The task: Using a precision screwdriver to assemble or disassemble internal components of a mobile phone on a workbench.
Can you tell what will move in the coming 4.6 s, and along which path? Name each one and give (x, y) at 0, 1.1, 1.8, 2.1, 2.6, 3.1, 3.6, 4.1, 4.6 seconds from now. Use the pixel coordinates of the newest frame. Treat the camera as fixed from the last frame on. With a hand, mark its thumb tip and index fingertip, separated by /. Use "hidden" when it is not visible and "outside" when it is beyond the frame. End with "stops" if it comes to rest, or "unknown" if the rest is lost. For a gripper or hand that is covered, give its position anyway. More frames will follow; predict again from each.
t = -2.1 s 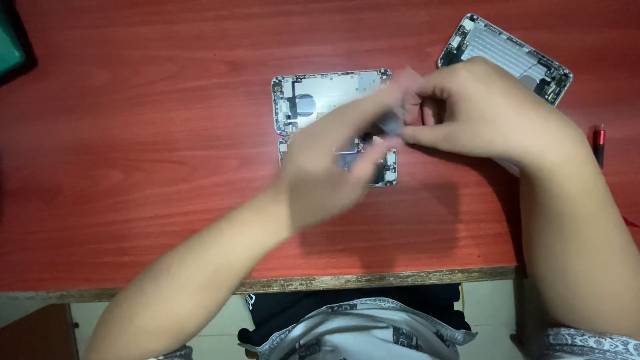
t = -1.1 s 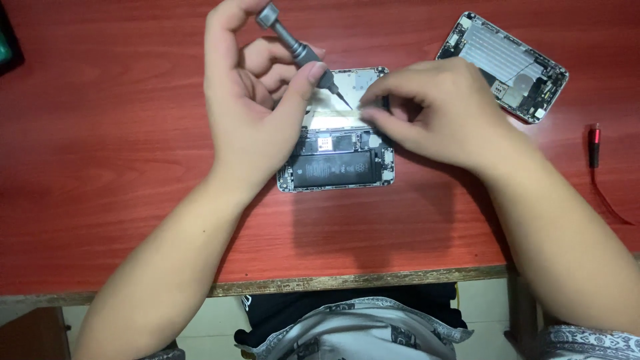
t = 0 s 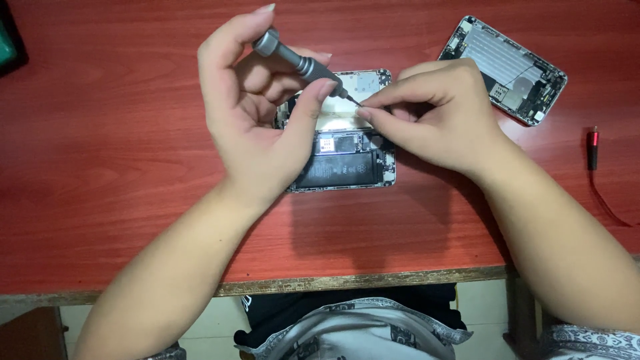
gray precision screwdriver: (311, 69) (340, 92) (382, 136) (383, 136) (370, 154) (360, 171) (358, 167) (350, 91) (359, 72)
left hand: (332, 81)/(269, 18) (357, 105)/(319, 40) (390, 149)/(397, 105) (389, 148)/(398, 104) (391, 154)/(409, 118) (391, 148)/(414, 151) (386, 151)/(410, 151) (358, 109)/(325, 39) (307, 77)/(296, 43)
right hand: (359, 108)/(362, 113) (386, 119)/(406, 126) (396, 136)/(414, 137) (397, 137)/(415, 137) (402, 134)/(422, 135) (410, 140)/(417, 140) (407, 138)/(413, 141) (382, 138)/(375, 132) (407, 79)/(413, 95)

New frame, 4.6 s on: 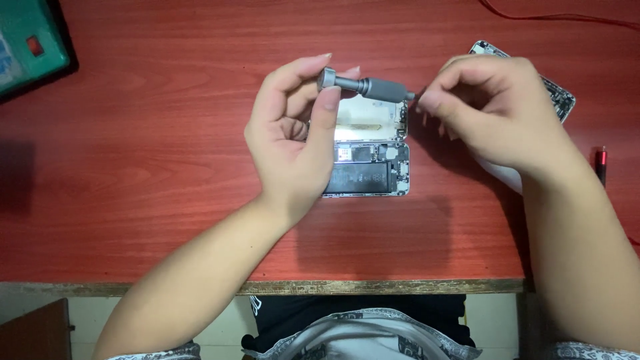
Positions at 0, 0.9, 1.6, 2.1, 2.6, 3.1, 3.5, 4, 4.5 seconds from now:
gray precision screwdriver: (378, 89) (396, 85) (397, 85) (396, 85) (393, 80) (396, 84) (395, 83) (393, 84) (389, 86)
left hand: (332, 92)/(325, 63) (344, 96)/(330, 71) (344, 97)/(331, 71) (343, 97)/(329, 74) (339, 91)/(328, 69) (342, 93)/(331, 73) (340, 91)/(329, 71) (340, 89)/(327, 69) (358, 108)/(352, 90)
right hand: (421, 96)/(427, 112) (466, 48)/(458, 129) (464, 46)/(451, 124) (463, 46)/(448, 120) (440, 67)/(431, 93) (503, 24)/(447, 119) (491, 27)/(447, 119) (479, 35)/(441, 123) (461, 48)/(408, 91)

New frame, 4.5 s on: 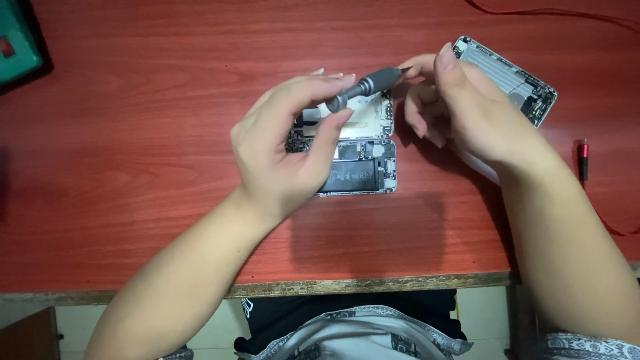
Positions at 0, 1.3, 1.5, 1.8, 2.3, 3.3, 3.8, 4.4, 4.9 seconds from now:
gray precision screwdriver: (374, 84) (381, 77) (378, 78) (373, 69) (366, 58) (384, 66) (343, 37) (436, 142) (407, 94)
left hand: (344, 107)/(337, 88) (330, 90)/(319, 70) (330, 92)/(318, 70) (329, 89)/(316, 69) (326, 87)/(314, 67) (345, 102)/(341, 84) (318, 77)/(308, 80) (383, 165)/(380, 152) (361, 128)/(347, 122)
right hand: (443, 46)/(393, 89) (468, 22)/(425, 109) (457, 29)/(413, 109) (457, 33)/(411, 77) (435, 52)/(396, 31) (405, 103)/(380, 40) (483, 139)/(391, 31) (495, 140)/(394, 24) (496, 145)/(393, 28)

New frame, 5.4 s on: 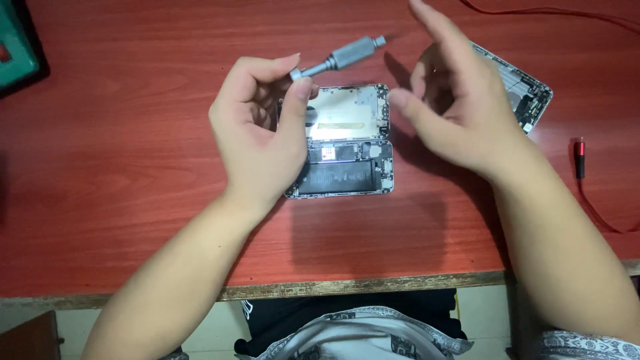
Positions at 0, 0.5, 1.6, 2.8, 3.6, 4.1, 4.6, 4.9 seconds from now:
gray precision screwdriver: (348, 55) (347, 86) (360, 95) (365, 117) (383, 131) (380, 135) (381, 129) (380, 129)
left hand: (305, 81)/(297, 66) (300, 78)/(297, 61) (314, 88)/(312, 72) (335, 102)/(334, 88) (366, 132)/(366, 118) (369, 135)/(360, 123) (371, 137)/(356, 127) (375, 138)/(360, 127)
right hand: (393, 94)/(415, 5) (383, 94)/(393, 86) (381, 110)/(390, 98) (374, 123)/(372, 97) (366, 134)/(377, 127) (363, 145)/(367, 127) (371, 141)/(357, 106) (368, 136)/(366, 128)

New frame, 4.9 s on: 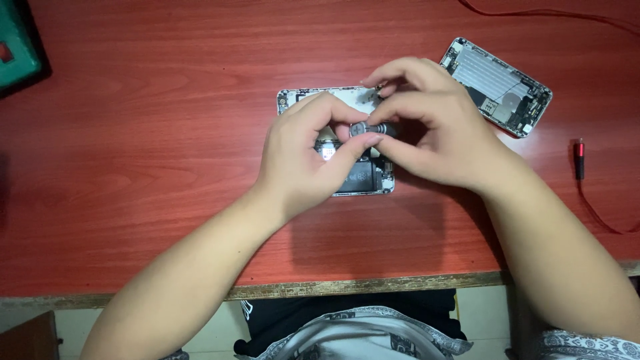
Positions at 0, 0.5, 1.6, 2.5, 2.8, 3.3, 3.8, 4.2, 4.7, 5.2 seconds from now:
gray precision screwdriver: (382, 128) (378, 128) (370, 117) (323, 97) (328, 103) (328, 104) (328, 105) (328, 104) (329, 106) (334, 109)
left hand: (377, 137)/(362, 127) (374, 136)/(358, 128) (346, 116)/(336, 102) (337, 103)/(318, 53) (341, 108)/(325, 60) (343, 111)/(327, 64) (340, 112)/(327, 67) (339, 111)/(325, 67) (341, 112)/(329, 71) (344, 114)/(341, 80)
right hand: (369, 135)/(367, 127) (379, 159)/(352, 113) (371, 133)/(379, 118) (376, 212)/(364, 136) (383, 197)/(377, 132) (381, 202)/(374, 137) (373, 199)/(370, 136) (373, 199)/(368, 137) stops

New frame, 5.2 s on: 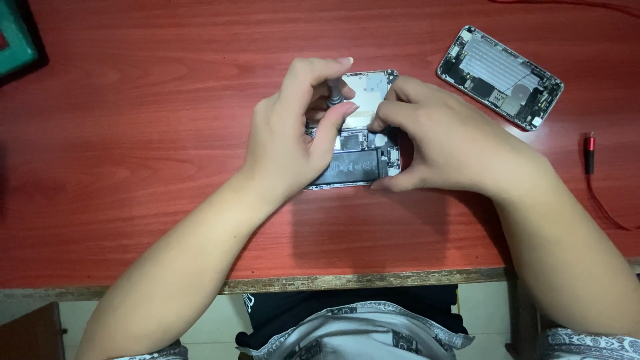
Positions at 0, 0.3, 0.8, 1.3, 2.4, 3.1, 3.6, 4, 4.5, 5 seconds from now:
gray precision screwdriver: (336, 99) (346, 114) (344, 105) (337, 98) (327, 92) (333, 96) (343, 109) (341, 104) (332, 96) (331, 97)
left hand: (346, 105)/(344, 68) (355, 125)/(362, 94) (342, 122)/(363, 66) (344, 119)/(344, 51) (342, 109)/(325, 40) (343, 116)/(338, 47) (341, 124)/(362, 76) (342, 123)/(355, 64) (343, 114)/(336, 49) (342, 113)/(337, 50)

